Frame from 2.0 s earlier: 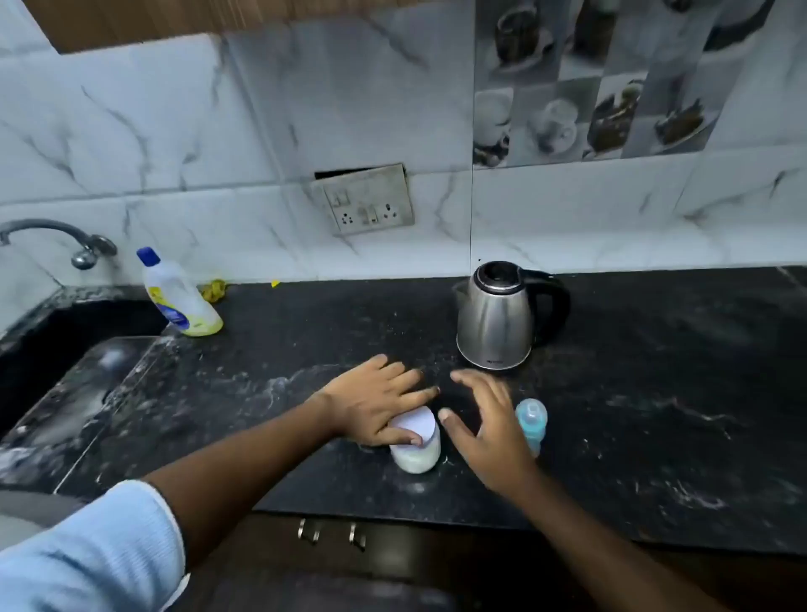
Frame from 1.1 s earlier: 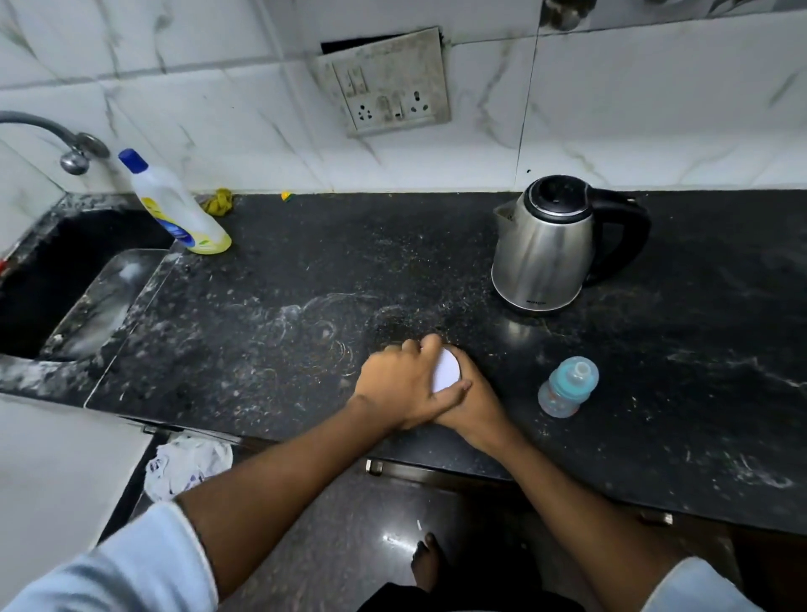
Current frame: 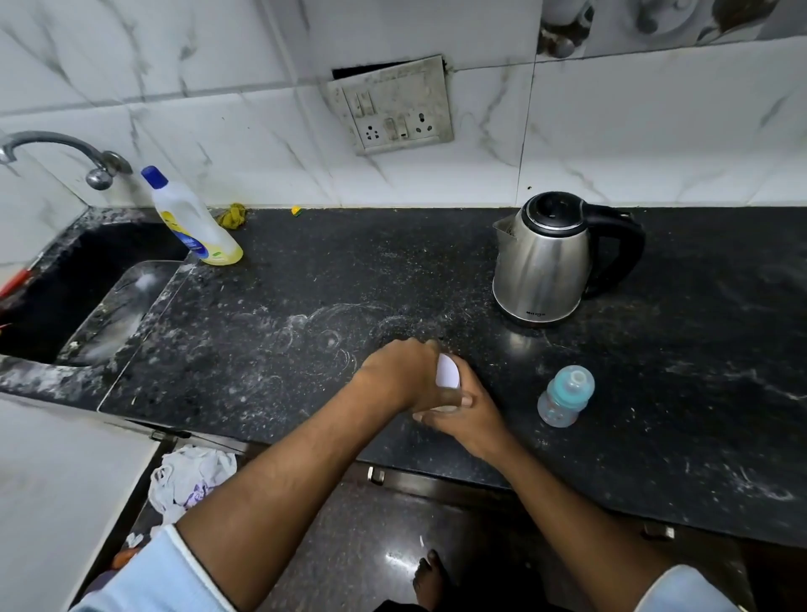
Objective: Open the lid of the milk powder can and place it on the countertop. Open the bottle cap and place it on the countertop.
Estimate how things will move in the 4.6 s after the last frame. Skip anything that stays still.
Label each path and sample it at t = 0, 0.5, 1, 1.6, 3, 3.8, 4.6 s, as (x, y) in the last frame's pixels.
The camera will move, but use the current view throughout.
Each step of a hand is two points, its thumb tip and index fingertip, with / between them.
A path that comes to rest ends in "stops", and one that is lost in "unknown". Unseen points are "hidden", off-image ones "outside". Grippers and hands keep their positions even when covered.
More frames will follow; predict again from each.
lavender jar lid: (445, 371) (428, 348) (385, 376) stops
milk powder jar: (445, 403) (436, 391) (434, 386) (433, 385) (439, 393) stops
clear bottle cap: (575, 381) (575, 381) (575, 381) (575, 381) (584, 388) (678, 394) (697, 413)
left hand: (467, 404)/(430, 355) (452, 361)/(421, 342) (382, 389)/(363, 380) (389, 401)/(383, 390) (588, 418)/(566, 392) (590, 417)/(562, 378) (579, 413)/(558, 343)
right hand: (414, 422)/(436, 360) (409, 418)/(434, 358) (411, 421)/(437, 356) (413, 423)/(440, 358) (575, 401)/(574, 380) (653, 409)/(674, 392) (553, 429)/(562, 374)

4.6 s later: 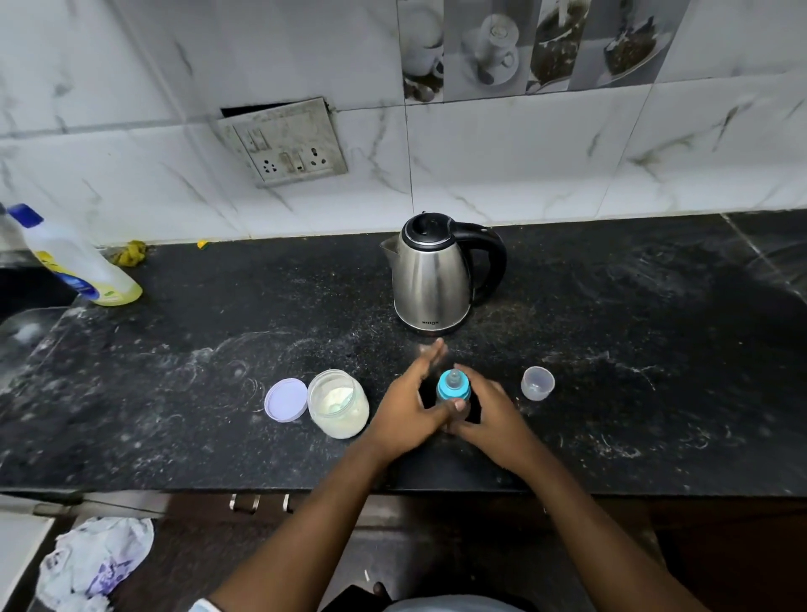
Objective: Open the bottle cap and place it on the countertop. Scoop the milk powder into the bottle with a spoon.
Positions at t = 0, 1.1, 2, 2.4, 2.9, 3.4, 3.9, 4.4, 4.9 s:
clear baby bottle: (453, 406) (464, 368) (459, 373) (450, 383) (444, 394) (448, 394) (459, 405) (459, 409) (452, 404)
blue bottle ring with teat: (454, 384) (449, 333) (466, 332) (463, 342) (459, 357) (561, 367) (551, 422) stops
left hand: (461, 406)/(441, 345) (495, 336)/(474, 317) (471, 395)/(463, 350) (472, 400)/(448, 350) (467, 409)/(441, 361) (468, 416)/(445, 376) (471, 428)/(453, 397) (478, 436)/(451, 379) (283, 408)/(280, 363)
right hand: (441, 424)/(448, 373) (441, 370)/(442, 338) (475, 356)/(449, 354) (449, 367)/(473, 325) (441, 381)/(462, 308) (543, 382)/(552, 347) (545, 443)/(546, 416) (536, 412)/(549, 378) (365, 366)/(348, 358)

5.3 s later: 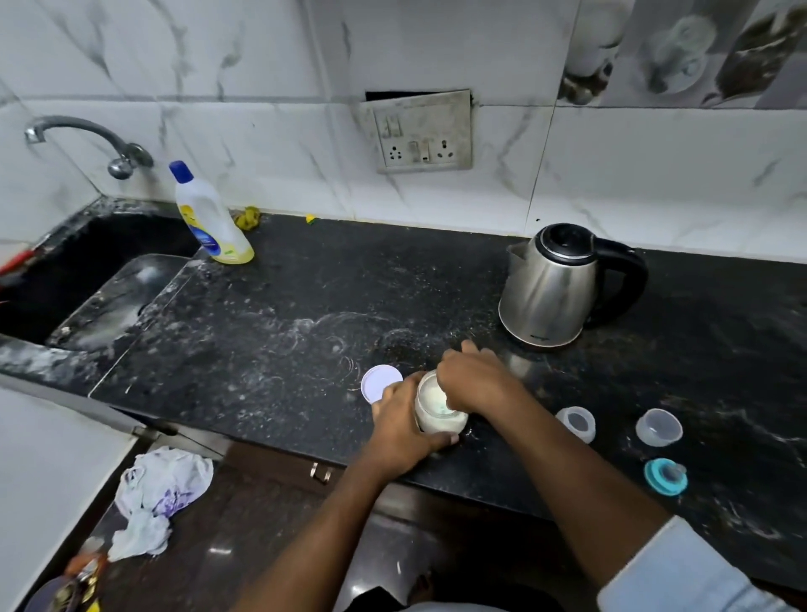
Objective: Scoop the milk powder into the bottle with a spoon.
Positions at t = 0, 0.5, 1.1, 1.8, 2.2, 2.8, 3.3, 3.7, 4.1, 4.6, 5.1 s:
milk powder jar: (436, 408) (427, 396) (425, 394) (442, 396) (444, 399) (440, 401) stops
clear baby bottle: (576, 425) (576, 425) (576, 425) (576, 425) (576, 425) (576, 425) (576, 425) (574, 432) (600, 400) (608, 399) (607, 400)
small mint-green scoop: (441, 408) (431, 387) (439, 389) (450, 392) (452, 392) (466, 368) (548, 357) (624, 393) (629, 377) stops
left hand: (460, 441)/(436, 377) (451, 424)/(416, 365) (456, 420)/(421, 363) (455, 426)/(430, 361) (457, 431)/(431, 365) (460, 435)/(430, 379) (529, 435)/(482, 375) (602, 469)/(569, 408) (617, 424)/(604, 383) (628, 422)/(613, 376) (632, 420)/(604, 373)
right hand: (456, 381)/(448, 377) (451, 401)/(452, 391) (431, 396)/(434, 401) (460, 387)/(466, 400) (462, 387)/(464, 396) (489, 363)/(489, 376) (581, 362)/(576, 372) (660, 408)/(652, 414) (675, 392)/(666, 391) (678, 393)/(670, 394) (675, 399)/(672, 394)

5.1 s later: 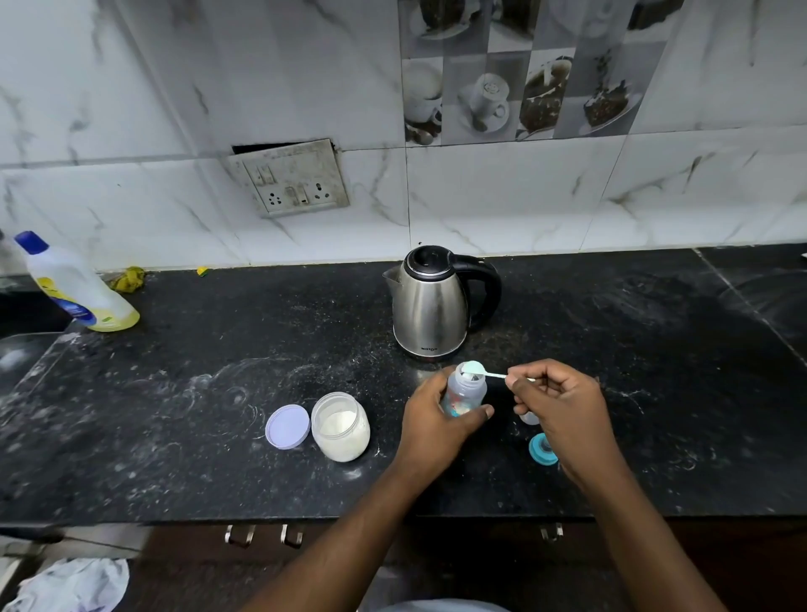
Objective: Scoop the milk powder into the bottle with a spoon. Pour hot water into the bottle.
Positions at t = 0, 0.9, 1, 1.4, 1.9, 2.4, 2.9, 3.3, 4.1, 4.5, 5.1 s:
clear baby bottle: (464, 392) (463, 395) (464, 394) (458, 412) (455, 422) (456, 415) (456, 415) (454, 406) (419, 311) (447, 310) (442, 319)
small mint-green scoop: (482, 371) (484, 370) (480, 375) (494, 371) (468, 369) (335, 417) (348, 420) (348, 420) hidden hidden hidden
steel electric kettle: (430, 304) (430, 304) (430, 304) (430, 304) (430, 304) (430, 304) (430, 304) (432, 304) (510, 259) (537, 255) (543, 260)
left hand: (491, 406)/(467, 369) (491, 409)/(471, 372) (489, 411)/(470, 373) (482, 434)/(466, 403) (485, 446)/(452, 400) (448, 458)/(426, 415) (478, 448)/(439, 392) (465, 428)/(446, 401) (425, 327)/(406, 299) (458, 327)/(441, 295) (454, 332)/(438, 300)
right hand: (512, 380)/(509, 377) (513, 382)/(510, 379) (510, 387)/(506, 386) (528, 383)/(518, 382) (502, 379)/(492, 380) (342, 393)/(345, 399) (494, 254)/(489, 261) (484, 235)/(485, 274) (547, 163)/(572, 196) (561, 135)/(600, 159) (553, 144)/(589, 166)

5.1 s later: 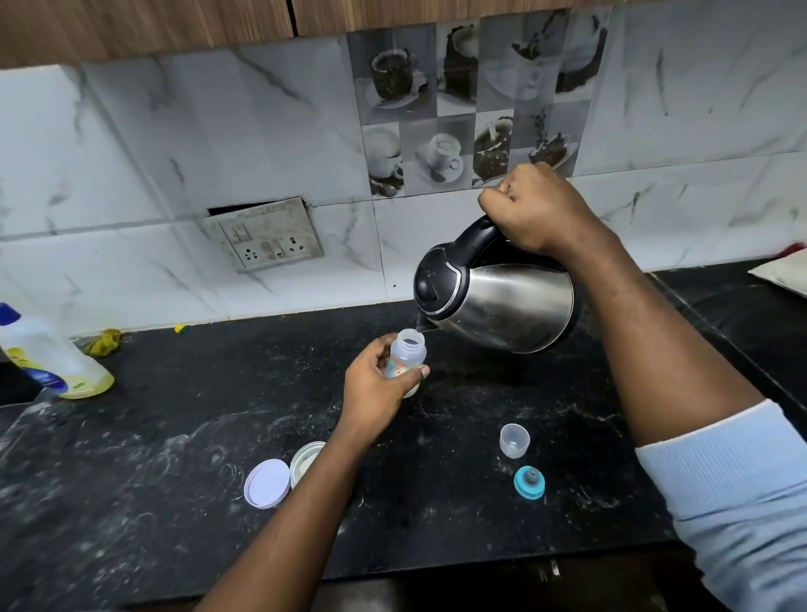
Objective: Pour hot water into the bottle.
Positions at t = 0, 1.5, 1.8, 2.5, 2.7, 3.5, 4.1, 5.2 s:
clear baby bottle: (406, 360) (403, 368) (403, 367) (401, 366) (402, 367) (398, 374) stops
steel electric kettle: (498, 297) (490, 301) (486, 300) (482, 306) stops
right hand: (491, 195)/(523, 213) (482, 198)/(515, 215) (477, 197)/(510, 216) (472, 208)/(506, 221) (472, 209)/(505, 221) (464, 207)/(499, 220) (463, 206)/(500, 222) (466, 213)/(499, 226)

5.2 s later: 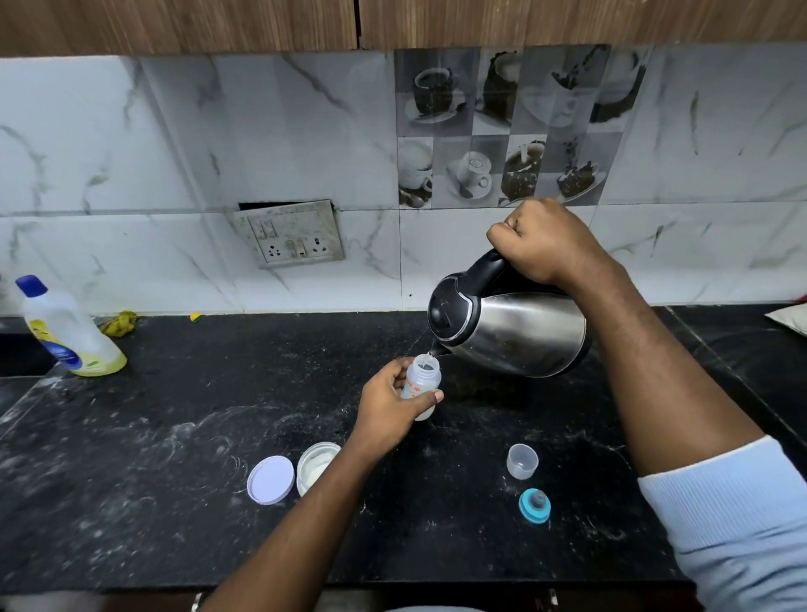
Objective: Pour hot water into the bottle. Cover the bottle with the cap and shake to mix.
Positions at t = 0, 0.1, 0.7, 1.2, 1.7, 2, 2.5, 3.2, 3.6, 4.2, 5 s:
clear baby bottle: (421, 385) (421, 385) (421, 383) (421, 383) (418, 398) (423, 426) (435, 447) (460, 493) (462, 493) (462, 493) (464, 444)
blue bottle ring with teat: (535, 505) (535, 505) (535, 505) (535, 505) (535, 505) (535, 505) (535, 505) (537, 505) (525, 488) (422, 426) (441, 397)
steel electric kettle: (509, 324) (509, 325) (507, 326) (503, 331) (471, 349) (447, 357) (437, 355) stops
left hand: (440, 394)/(424, 362) (439, 394)/(424, 363) (438, 396)/(424, 363) (439, 395)/(423, 360) (435, 415)/(418, 379) (436, 445)/(418, 407) (450, 466)/(428, 424) (473, 514)/(457, 478) (479, 495)/(440, 443) (436, 435)/(431, 417) (445, 402)/(438, 385)
right hand: (501, 230)/(534, 246) (501, 233)/(534, 246) (499, 233)/(531, 250) (512, 243)/(541, 255) (521, 287)/(526, 305) (505, 321)/(497, 330) (486, 316)/(482, 329) (522, 517)/(546, 497) (515, 502)/(534, 479) (458, 503)/(494, 449) (438, 457)/(458, 423)

